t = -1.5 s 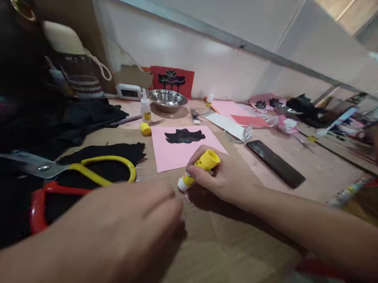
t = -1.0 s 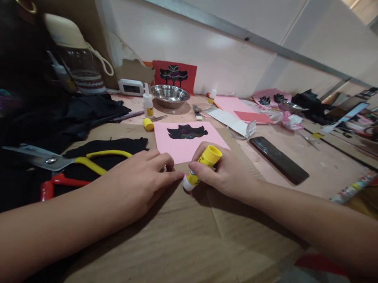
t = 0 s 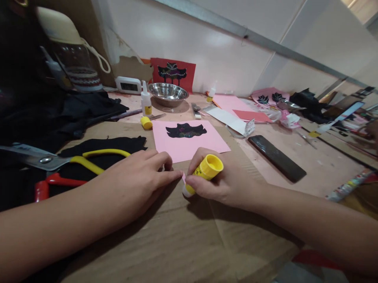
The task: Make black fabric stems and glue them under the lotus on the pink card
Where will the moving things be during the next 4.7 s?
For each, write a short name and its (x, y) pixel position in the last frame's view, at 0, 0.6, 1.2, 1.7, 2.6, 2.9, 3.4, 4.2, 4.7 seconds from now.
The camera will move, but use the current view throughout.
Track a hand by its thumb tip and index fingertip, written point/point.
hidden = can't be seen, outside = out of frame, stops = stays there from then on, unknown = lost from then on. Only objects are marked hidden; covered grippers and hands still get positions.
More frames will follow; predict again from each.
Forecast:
yellow glue stick: (203, 175) (202, 168) (200, 166) (200, 163) (206, 128) (207, 126) (204, 129) (171, 166) (173, 167)
black fabric stem with pink backing: (184, 179) (185, 179) (186, 185) (186, 184) (183, 178) (177, 169) (162, 145) (154, 102) (161, 104)
left hand: (164, 180)/(181, 179) (165, 178)/(183, 177) (166, 178)/(184, 178) (164, 196)/(181, 200) (174, 196)/(183, 200) (174, 189)/(172, 202) (169, 134)/(159, 148) (181, 155)/(159, 111) (177, 155)/(159, 112)
right hand: (182, 181)/(195, 181) (182, 174)/(193, 171) (187, 158)/(196, 162) (184, 157)/(195, 163) (202, 138)/(208, 127) (207, 123)/(199, 125) (197, 138)/(197, 132) (174, 196)/(161, 149) (184, 198)/(160, 160)

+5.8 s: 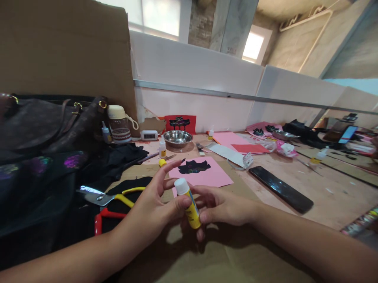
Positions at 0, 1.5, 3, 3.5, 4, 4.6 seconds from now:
yellow glue stick: (188, 204) (191, 206) (215, 151) stops
yellow glue stick cap: (162, 163) (162, 163) (162, 163) (162, 163) (162, 163) (186, 134)
black fabric stem with pink backing: (182, 161) (184, 165) (187, 170) (192, 178) (201, 193) (203, 195)
left hand: (192, 195)/(181, 164) (194, 199)/(182, 168) (187, 213)/(189, 175) (189, 234)/(193, 187) (200, 269)/(203, 205) (194, 264)/(203, 207)
right hand: (199, 224)/(179, 203) (196, 232)/(187, 208) (210, 152)/(211, 150) (215, 148)/(217, 145) (181, 161)/(176, 152) (186, 133)/(181, 133)

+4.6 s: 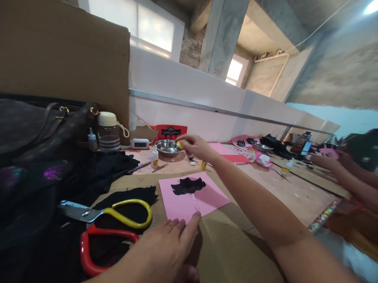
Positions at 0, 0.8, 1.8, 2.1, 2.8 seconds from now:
yellow glue stick cap: (180, 145) (209, 148) (208, 154) stops
black fabric stem with pink backing: (196, 204) (195, 204) (195, 205) (195, 194) (186, 182)
left hand: (188, 277)/(196, 216) (173, 244)/(196, 218) (182, 265)/(198, 222) (186, 260)/(196, 210) (186, 245)/(191, 191)
right hand: (180, 144)/(175, 143) (206, 148)/(206, 147) (203, 155)/(202, 153) (205, 148)/(205, 147) (190, 194)/(189, 189)

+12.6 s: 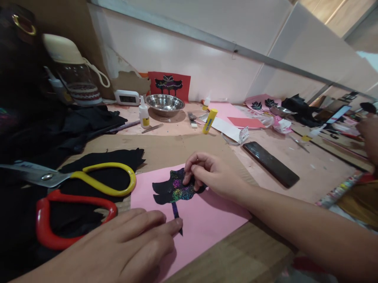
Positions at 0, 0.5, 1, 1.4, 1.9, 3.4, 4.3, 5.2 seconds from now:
right hand: (191, 170)/(186, 171) (190, 173)/(186, 172) (189, 170)/(186, 171) (192, 166)/(190, 164) (193, 166)/(190, 165) (192, 168)/(186, 168) (189, 169)/(186, 167) (178, 203)/(170, 203)

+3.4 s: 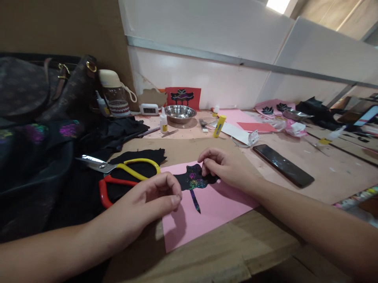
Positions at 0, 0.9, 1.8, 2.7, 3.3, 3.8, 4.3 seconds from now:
left hand: (185, 198)/(177, 201) (169, 210)/(168, 206) (195, 211)/(206, 201) (190, 195)/(195, 183) (188, 206)/(194, 190) (189, 191)/(196, 186) (194, 205)/(204, 190)
right hand: (205, 163)/(200, 163) (203, 164)/(200, 163) (195, 186)/(188, 188) (200, 184)/(186, 185) (199, 187)/(190, 193) (198, 180)/(188, 182) (200, 183)/(197, 192)

